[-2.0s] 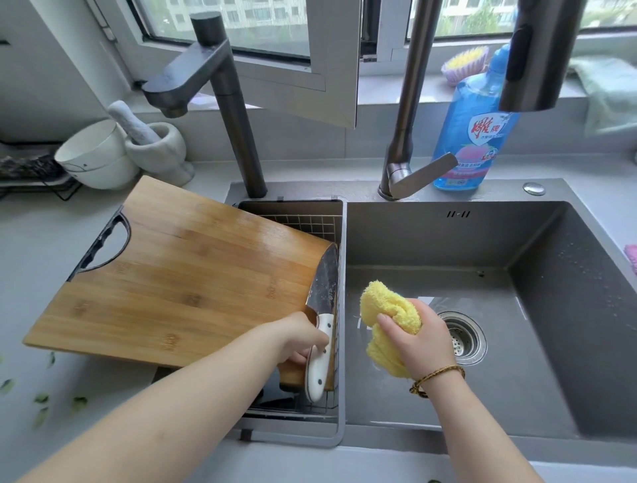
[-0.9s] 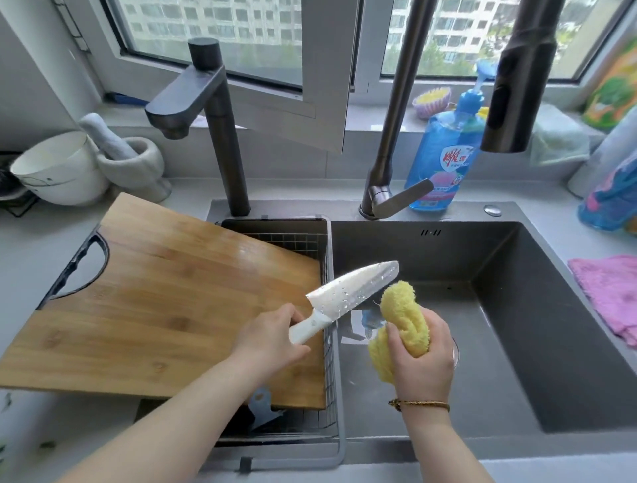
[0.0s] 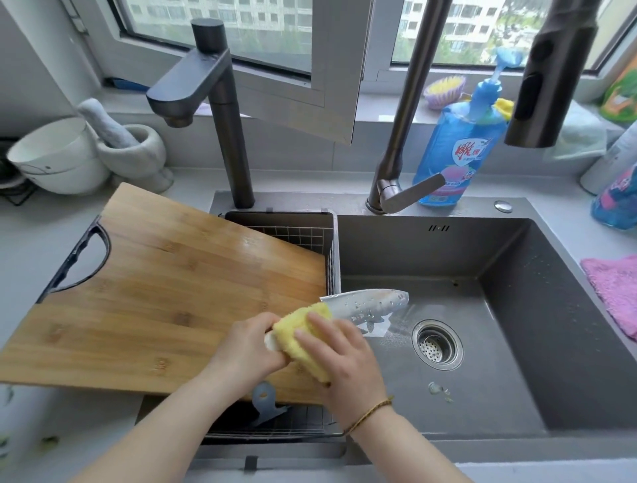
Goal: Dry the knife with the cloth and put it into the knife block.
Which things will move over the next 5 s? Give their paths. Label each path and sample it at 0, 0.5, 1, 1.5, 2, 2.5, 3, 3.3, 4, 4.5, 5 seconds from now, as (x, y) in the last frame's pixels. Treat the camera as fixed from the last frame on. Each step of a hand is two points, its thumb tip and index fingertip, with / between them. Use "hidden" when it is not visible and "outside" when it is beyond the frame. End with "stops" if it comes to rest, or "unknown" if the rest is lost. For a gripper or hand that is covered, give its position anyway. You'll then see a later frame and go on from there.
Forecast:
white-handled kitchen knife: (336, 309) (327, 323) (334, 321) (343, 320) (329, 324) (328, 321) (330, 322) (329, 324) (338, 319) (329, 307) (326, 319)
yellow cloth: (301, 337) (350, 327) (361, 319) (393, 314) (345, 313) (343, 321) (352, 325) (351, 324) (402, 314) (396, 314) (345, 306)
left hand: (299, 349)/(295, 328) (294, 349)/(289, 330) (284, 369)/(303, 321) (298, 377)/(298, 340) (295, 374)/(299, 339) (294, 375)/(299, 338) (291, 377)/(296, 340) (291, 380)/(295, 341) (309, 335)/(308, 318) (304, 319)/(321, 339) (301, 326)/(318, 348)
right hand: (313, 372)/(297, 330) (349, 338)/(340, 318) (364, 359)/(359, 315) (385, 375)/(383, 319) (344, 356)/(340, 307) (338, 385)/(340, 321) (356, 392)/(351, 327) (349, 379)/(347, 321) (408, 330)/(394, 297) (401, 333)/(385, 297) (358, 335)/(336, 295)

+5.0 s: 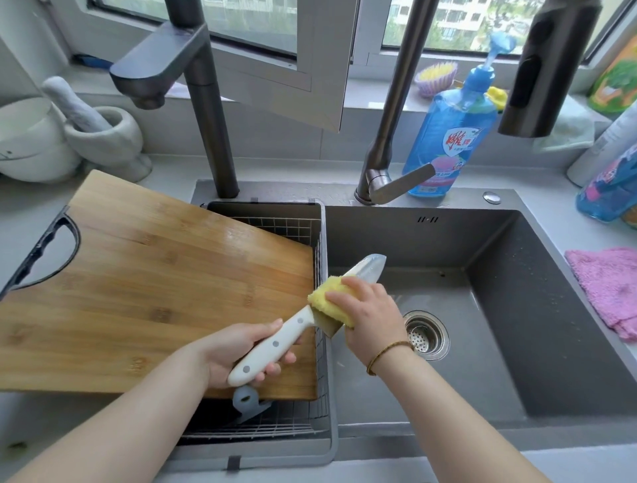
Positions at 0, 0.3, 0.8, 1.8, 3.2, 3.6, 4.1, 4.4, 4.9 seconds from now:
white-handled kitchen knife: (313, 314) (314, 312) (310, 309) (310, 311) (313, 313) (311, 315) (322, 303) (307, 314) (252, 318)
yellow cloth: (332, 300) (348, 285) (340, 311) (344, 279) (369, 284) (359, 291) (294, 326) (345, 288) (286, 302)
left hand: (287, 321)/(305, 344) (286, 320)/(303, 343) (285, 320)/(302, 339) (284, 324)/(292, 335) (286, 325)/(295, 333) (286, 326)/(293, 334) (282, 325)/(291, 344) (287, 320)/(292, 336) (267, 311)/(234, 323)
right hand: (345, 329)/(323, 289) (358, 323)/(339, 287) (360, 357)/(333, 315) (361, 300)/(332, 284) (389, 291)/(363, 269) (369, 300)/(348, 272) (317, 391)/(284, 354) (359, 328)/(335, 303) (290, 330)/(243, 266)

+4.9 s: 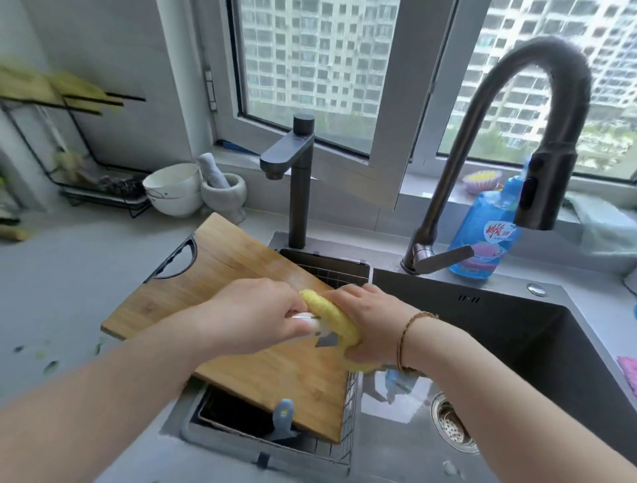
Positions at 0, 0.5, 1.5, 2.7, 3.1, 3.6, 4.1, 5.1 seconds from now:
white-handled kitchen knife: (311, 323) (115, 300) hidden hidden hidden hidden hidden hidden
yellow cloth: (334, 323) (164, 276) hidden outside outside outside outside outside
left hand: (323, 318)/(296, 325) (102, 324)/(103, 282) unknown
right hand: (334, 345)/(309, 289) (142, 290)/(146, 261) unknown

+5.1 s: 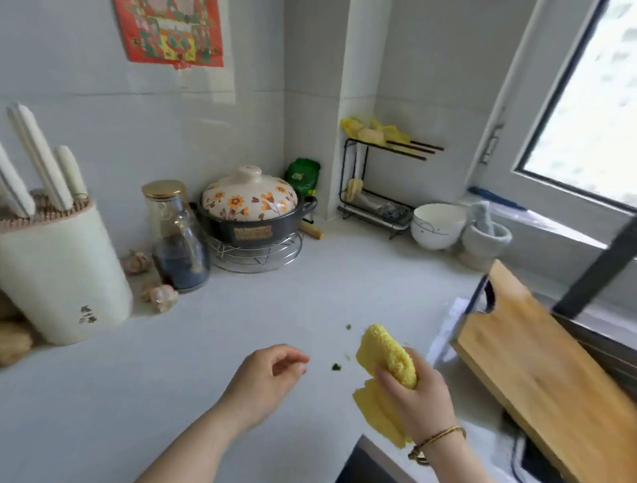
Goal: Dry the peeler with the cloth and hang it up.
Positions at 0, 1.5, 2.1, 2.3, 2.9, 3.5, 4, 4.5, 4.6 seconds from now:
yellow cloth: (383, 376) outside outside outside outside outside outside (615, 404) (629, 401)
light blue peeler: hidden outside (631, 396) (636, 387) outside outside outside outside (622, 391)
left hand: (306, 362)/(311, 364) outside (616, 376)/outside (622, 369)/outside outside outside (613, 380)/(621, 384) (602, 373)/(620, 389) (608, 377)/(628, 389)
right hand: (370, 365)/(379, 359) outside (632, 461)/outside outside outside outside outside (617, 458)/(622, 392) (628, 453)/(635, 392)

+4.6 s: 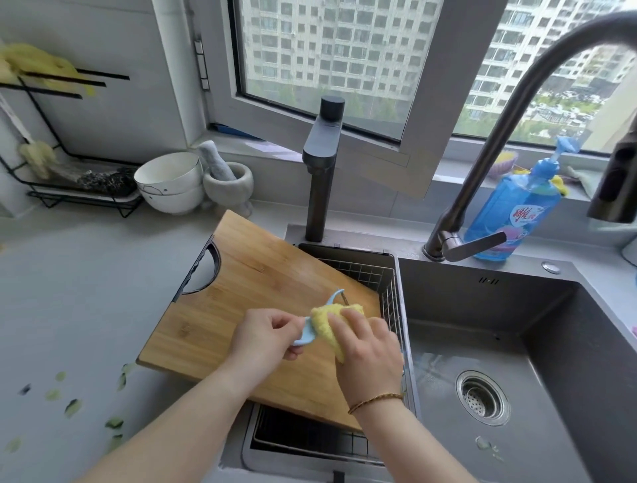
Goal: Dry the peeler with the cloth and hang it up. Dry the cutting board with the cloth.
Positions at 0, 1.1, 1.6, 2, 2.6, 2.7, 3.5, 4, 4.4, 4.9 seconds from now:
yellow cloth: (331, 323) (290, 305) (198, 251) (222, 255) (220, 254) (218, 254) (224, 257) (277, 284) (396, 361) (397, 371)
light blue peeler: (311, 327) (268, 308) (150, 235) (119, 151) (101, 127) (85, 123) (56, 119) (55, 126) stops
wooden cutting board: (264, 309) (264, 309) (264, 309) (264, 309) (264, 309) (264, 309) (264, 309) (264, 309) (274, 320) (247, 325)
left hand: (302, 315)/(312, 324) (280, 317)/(281, 296) (129, 200)/(142, 199) (100, 117)/(108, 123) (75, 92)/(86, 110) (62, 89)/(75, 109) (43, 106)/(41, 122) (182, 265)/(186, 276) (211, 285)/(226, 295) (172, 292)/(199, 298)
right hand: (340, 367)/(328, 317) (265, 338)/(275, 301) (179, 245)/(188, 219) (204, 282)/(210, 249) (207, 284)/(205, 239) (207, 283)/(203, 235) (213, 292)/(210, 247) (263, 270)/(272, 250) (389, 343)/(387, 351) (397, 344)/(395, 361)

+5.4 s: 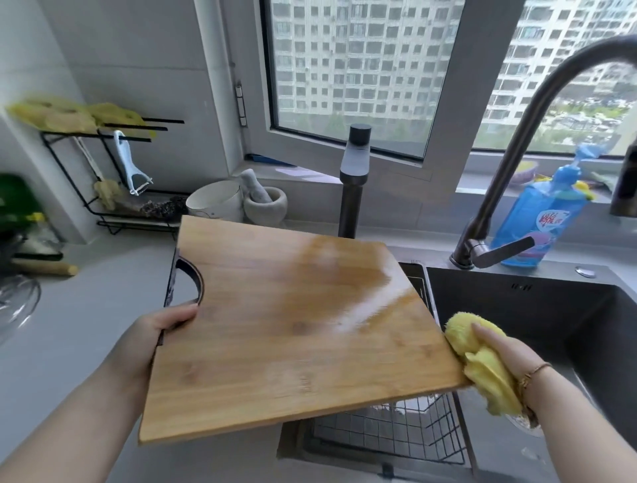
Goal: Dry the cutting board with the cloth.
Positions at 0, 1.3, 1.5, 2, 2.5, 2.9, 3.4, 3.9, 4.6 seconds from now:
yellow cloth: (482, 359) (384, 316) (305, 282) (443, 302) (418, 316) (415, 314) (354, 318) (314, 369) (288, 401)
wooden cutting board: (299, 321) (371, 364) (378, 365) (366, 364) (352, 358) (350, 357) (361, 361) stops
left hand: (216, 306)/(236, 316) (284, 313)/(291, 322) (288, 315)/(294, 325) (283, 323)/(291, 331) (272, 313)/(279, 322) (271, 316)/(278, 323) (272, 317)/(278, 328) (278, 312)/(280, 325) (273, 318)/(276, 331)
right hand: (465, 327)/(467, 359) (377, 309)/(381, 293) (299, 284)/(305, 259) (442, 290)/(448, 287) (421, 302)/(422, 293) (405, 305)/(422, 291) (366, 333)/(344, 318) (324, 418)/(307, 390) (295, 435)/(275, 409)

